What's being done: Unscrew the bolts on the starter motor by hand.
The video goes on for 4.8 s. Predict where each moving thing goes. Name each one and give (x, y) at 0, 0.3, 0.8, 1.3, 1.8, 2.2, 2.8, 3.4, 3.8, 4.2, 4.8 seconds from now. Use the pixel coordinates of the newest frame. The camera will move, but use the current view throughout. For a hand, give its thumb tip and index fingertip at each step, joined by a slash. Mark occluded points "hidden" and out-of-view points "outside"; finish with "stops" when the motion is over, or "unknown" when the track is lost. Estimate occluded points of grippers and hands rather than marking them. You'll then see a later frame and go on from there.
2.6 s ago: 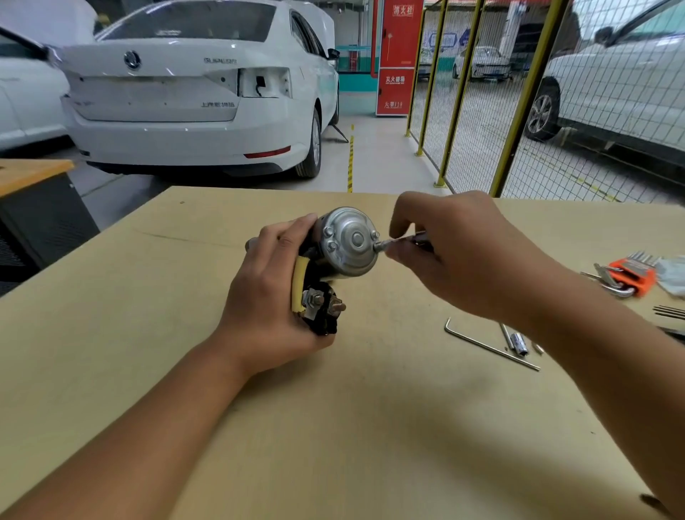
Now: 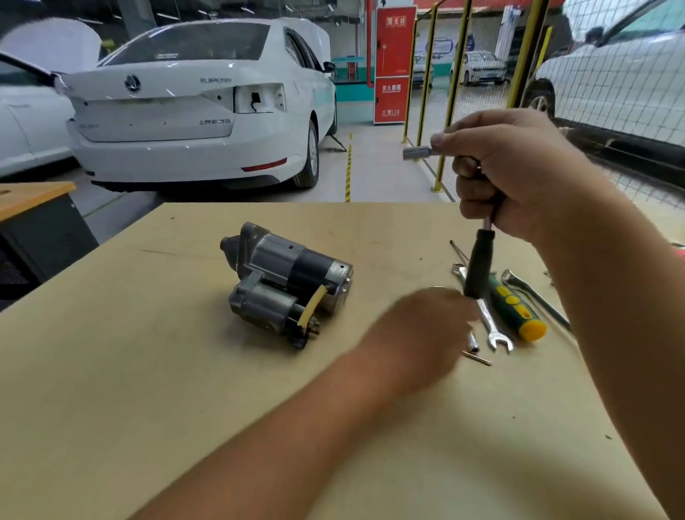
starter motor: (287, 283) (287, 283) (301, 294) (286, 293) (281, 289) (272, 298) (266, 276) (250, 282) (252, 281) (250, 282) (261, 281)
green-handled ratchet wrench: (485, 227) (499, 236) (463, 279) (447, 307) (431, 336) (436, 333) (435, 331) (417, 292) (363, 214) (335, 206) (337, 210)
silver socket with extension bar: (425, 152) (448, 183) (367, 291) (349, 299) (370, 321) (372, 321) (361, 319) (338, 253) (286, 215) (273, 222) (283, 217)
right hand: (433, 145)/(443, 146) (464, 179)/(458, 172) (422, 223)/(417, 227) (355, 299)/(361, 291) (361, 298)/(358, 289) (368, 306)/(367, 294) (356, 306)/(366, 303) (342, 231)/(357, 233) (307, 198)/(313, 196) (289, 212)/(289, 205) (296, 212)/(289, 204)

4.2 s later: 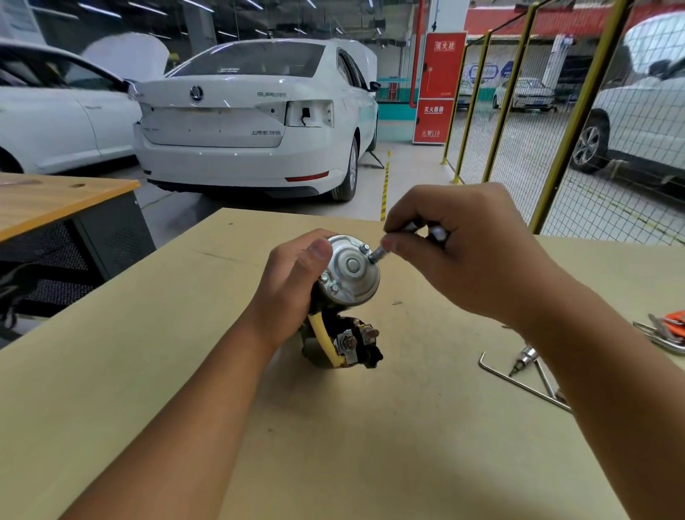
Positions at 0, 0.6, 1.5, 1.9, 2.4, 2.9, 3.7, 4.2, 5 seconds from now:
starter motor: (336, 305) (343, 304) (351, 308) (350, 309) (350, 310) (351, 310) (349, 328) (349, 328) (351, 322)
green-handled ratchet wrench: (439, 236) (436, 239) (443, 243) (447, 244) (449, 239) (425, 258) (428, 273) (427, 278) (475, 316)
silver socket with extension bar: (385, 249) (391, 244) (396, 259) (409, 252) (400, 245) (386, 260) hidden hidden (416, 265)
left hand: (330, 232)/(356, 248) (332, 233)/(355, 252) (345, 224)/(357, 263) (336, 219)/(357, 260) (345, 220)/(354, 267) (348, 223)/(346, 278) (384, 243)/(383, 280) (382, 281)/(396, 272) (379, 280)/(389, 269)
right hand: (388, 237)/(388, 229) (391, 237)/(385, 228) (388, 234)/(427, 267) (396, 249)/(411, 255) (384, 248)/(399, 255) (374, 263)/(383, 267) (386, 273)/(396, 273) (390, 273)/(399, 270) (449, 250)/(432, 251)

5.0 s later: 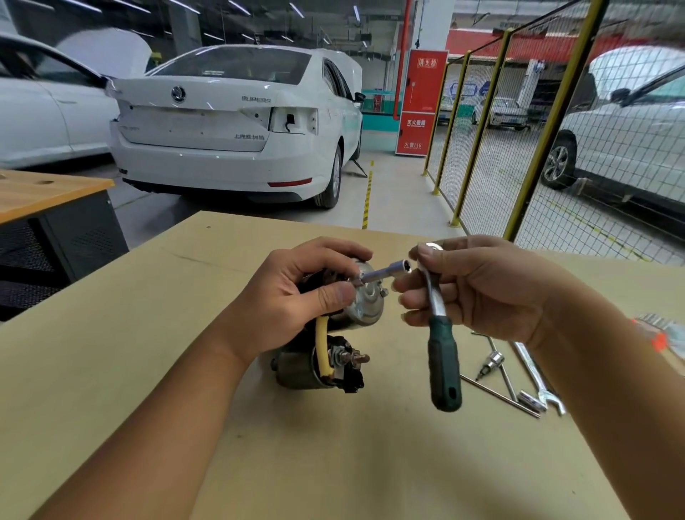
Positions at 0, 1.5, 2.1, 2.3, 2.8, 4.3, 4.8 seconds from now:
starter motor: (323, 327) (316, 322) (309, 325) (307, 322) (305, 324) (305, 323) (299, 322)
green-handled ratchet wrench: (440, 322) (411, 282) (432, 358) (390, 275) (388, 278) (392, 277) (416, 330)
silver socket with extension bar: (384, 272) (369, 279) (350, 283) (340, 279) (341, 280) (358, 275) (351, 270)
left hand: (350, 286)/(361, 276) (355, 320)/(355, 258) (341, 318)/(351, 266) (334, 314)/(346, 266) (337, 313)/(347, 264) (337, 286)/(346, 274) (332, 279)/(340, 261)
right hand: (417, 258)/(402, 259) (353, 268)/(388, 294) (353, 249)/(375, 293) (346, 261)/(384, 292) (346, 265)/(382, 294) (340, 265)/(372, 289) (400, 273)/(380, 252)

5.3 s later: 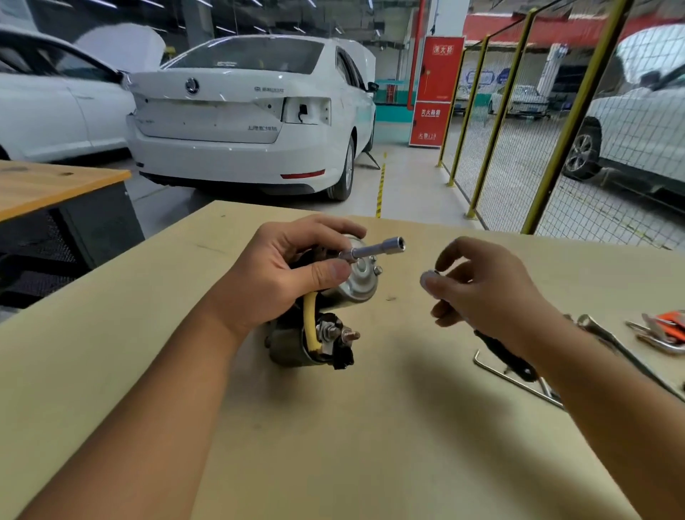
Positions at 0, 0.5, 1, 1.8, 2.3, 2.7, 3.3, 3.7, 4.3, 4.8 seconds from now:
starter motor: (317, 306) (318, 305) (319, 311) (314, 314) stops
green-handled ratchet wrench: (487, 338) (480, 361) (463, 370) stops
silver socket with extension bar: (375, 249) (377, 253) (381, 259) (378, 275) (371, 269) (369, 272) hidden hidden hidden hidden
left hand: (346, 267)/(359, 241) (348, 271)/(355, 245) (361, 292)/(367, 245) (369, 299)/(366, 246) (363, 292)/(363, 243) (358, 292)/(358, 242) (359, 290)/(359, 239) (366, 299)/(374, 251) (371, 296)/(379, 248) (373, 297)/(378, 247)
right hand: (424, 278)/(438, 276) (421, 303)/(444, 315) (383, 250)/(410, 289) (375, 279)/(390, 283) (360, 275)/(377, 272) (349, 270)/(374, 287) (358, 261)/(363, 261) (353, 273)/(367, 284) (356, 268)/(378, 294) (367, 267)/(367, 285)

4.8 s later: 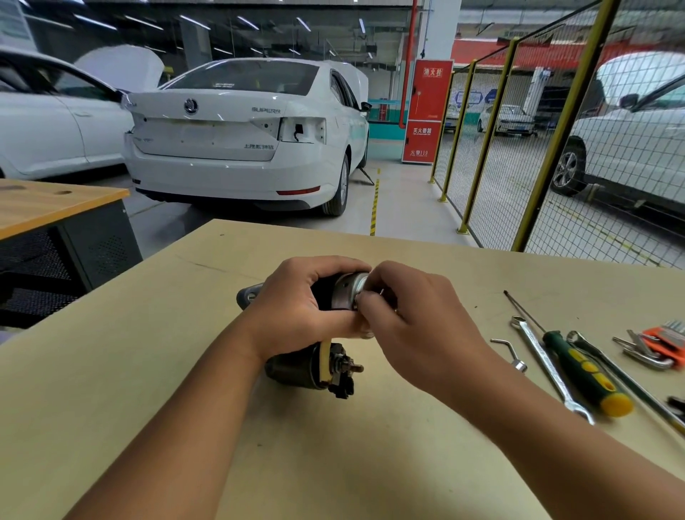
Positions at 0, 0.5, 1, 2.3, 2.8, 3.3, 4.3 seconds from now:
starter motor: (314, 339) (310, 333) (300, 321) (305, 322) (303, 322) (302, 323) (299, 332)
left hand: (371, 318)/(376, 270) (358, 311)/(362, 265) (335, 294)/(336, 249) (320, 269)/(334, 251) (321, 269)/(333, 253) (309, 251)/(329, 259) (321, 246)/(315, 285)
right hand: (366, 290)/(367, 306) (343, 283)/(359, 298) (358, 283)/(355, 297) (364, 287)/(365, 299) (364, 286)/(365, 296) (367, 288)/(362, 291) (333, 294)/(339, 297)

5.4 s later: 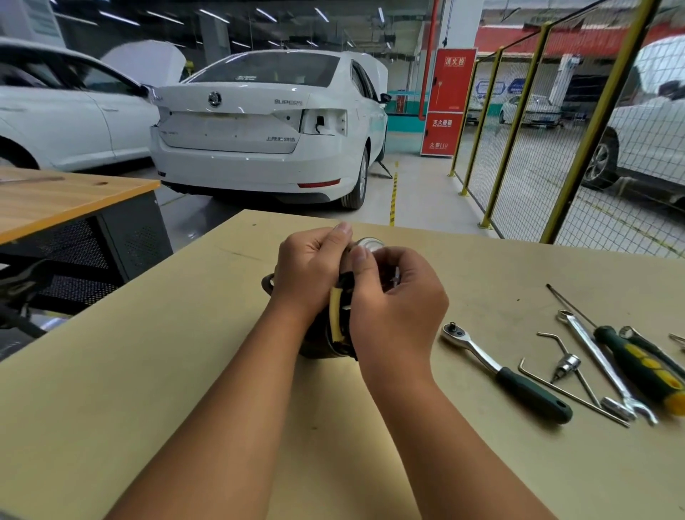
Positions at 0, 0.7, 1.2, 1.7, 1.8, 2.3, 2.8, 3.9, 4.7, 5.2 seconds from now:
right hand: (359, 249)/(362, 265) (359, 252)/(365, 269) (363, 258)/(359, 256) (360, 258)/(354, 249) (359, 249)/(365, 252) (358, 251)/(362, 252) (359, 256)/(358, 244) (359, 257)/(368, 258) (353, 250)/(362, 251) (346, 244)/(367, 253)

